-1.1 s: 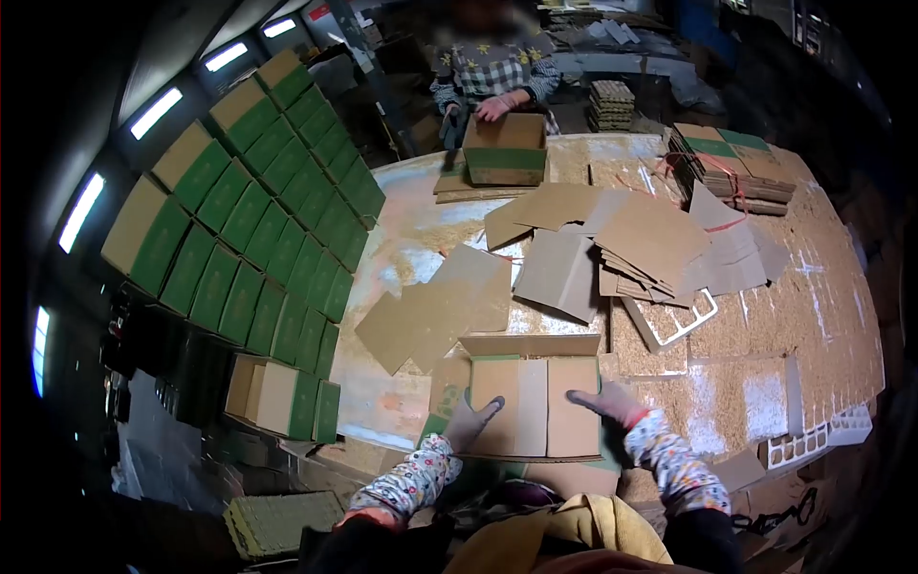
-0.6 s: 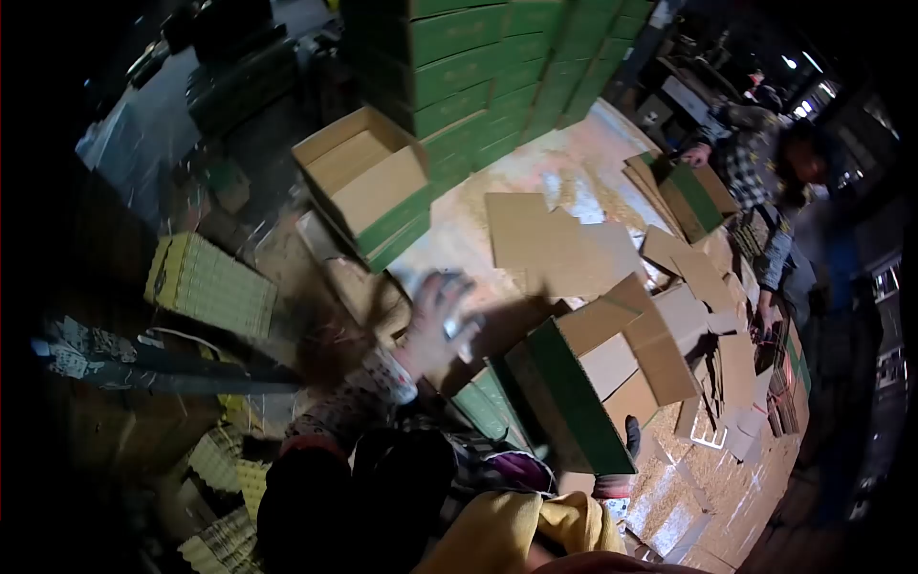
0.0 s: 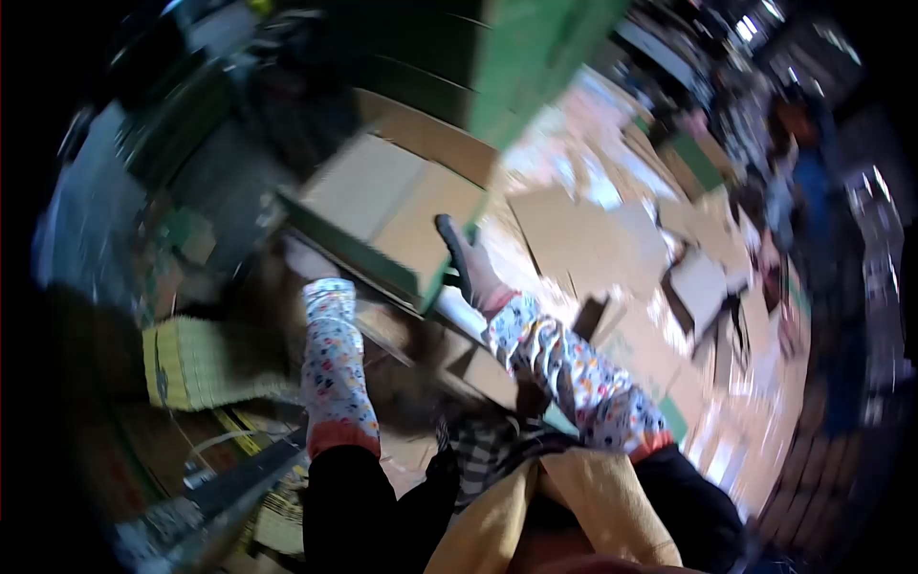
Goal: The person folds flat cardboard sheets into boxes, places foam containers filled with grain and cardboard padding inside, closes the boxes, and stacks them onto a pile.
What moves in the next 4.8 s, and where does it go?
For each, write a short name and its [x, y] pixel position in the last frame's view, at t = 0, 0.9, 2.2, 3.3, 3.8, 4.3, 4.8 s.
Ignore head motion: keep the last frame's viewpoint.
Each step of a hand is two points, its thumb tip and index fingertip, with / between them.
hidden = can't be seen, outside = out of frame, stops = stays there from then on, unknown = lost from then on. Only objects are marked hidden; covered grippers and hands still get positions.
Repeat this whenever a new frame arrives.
green and brown cardboard box: [653, 373] [788, 433] [746, 432] [706, 400] [704, 399] [688, 431] [698, 394]
white foam container of grain: [736, 373] [736, 373] [736, 373] [743, 368] [745, 353] [717, 393] [697, 396]
left hand: [298, 213]/[294, 209] [711, 337]/[709, 315] [708, 403]/[696, 350] [691, 347]/[701, 324] [692, 338]/[695, 313] [711, 348]/[708, 339] [577, 268]/[572, 242]
right hand: [446, 219]/[444, 222] [776, 425]/[775, 420] [719, 446]/[742, 414] [750, 369]/[748, 376] [756, 385]/[746, 372] [745, 417]/[747, 403] [732, 402]/[742, 392]

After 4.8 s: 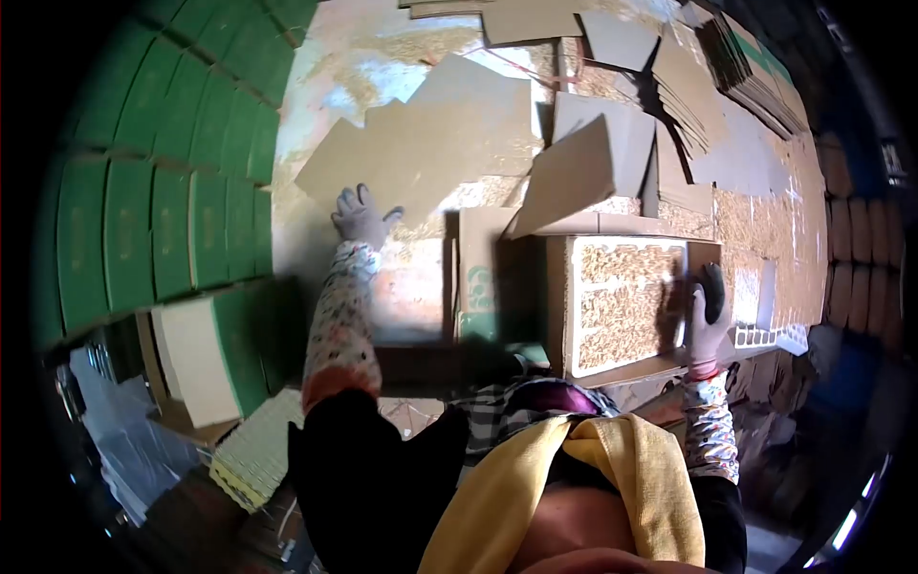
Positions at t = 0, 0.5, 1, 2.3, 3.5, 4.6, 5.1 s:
green and brown cardboard box: [624, 304] [667, 328] [653, 306] [246, 369] [169, 388] stops
green and brown cardboard box: [491, 280] [491, 280] [491, 280] [491, 280] [517, 226] [506, 232] [517, 229]
brown cardboard padding sheet: [359, 169] [668, 155] [641, 297] [256, 355] hidden hidden hidden
left hand: [395, 207]/[368, 188] [608, 260]/[617, 243] [613, 340]/[616, 318] [178, 409]/[164, 399] [555, 292]/[545, 270] [604, 347]/[598, 297] [618, 346]/[589, 319]
right hand: [695, 289]/[711, 265] [769, 344]/[797, 311] [638, 352]/[652, 299] [360, 408]/[339, 370] [720, 288]/[733, 269] [680, 341]/[703, 297] [713, 319]/[682, 298]

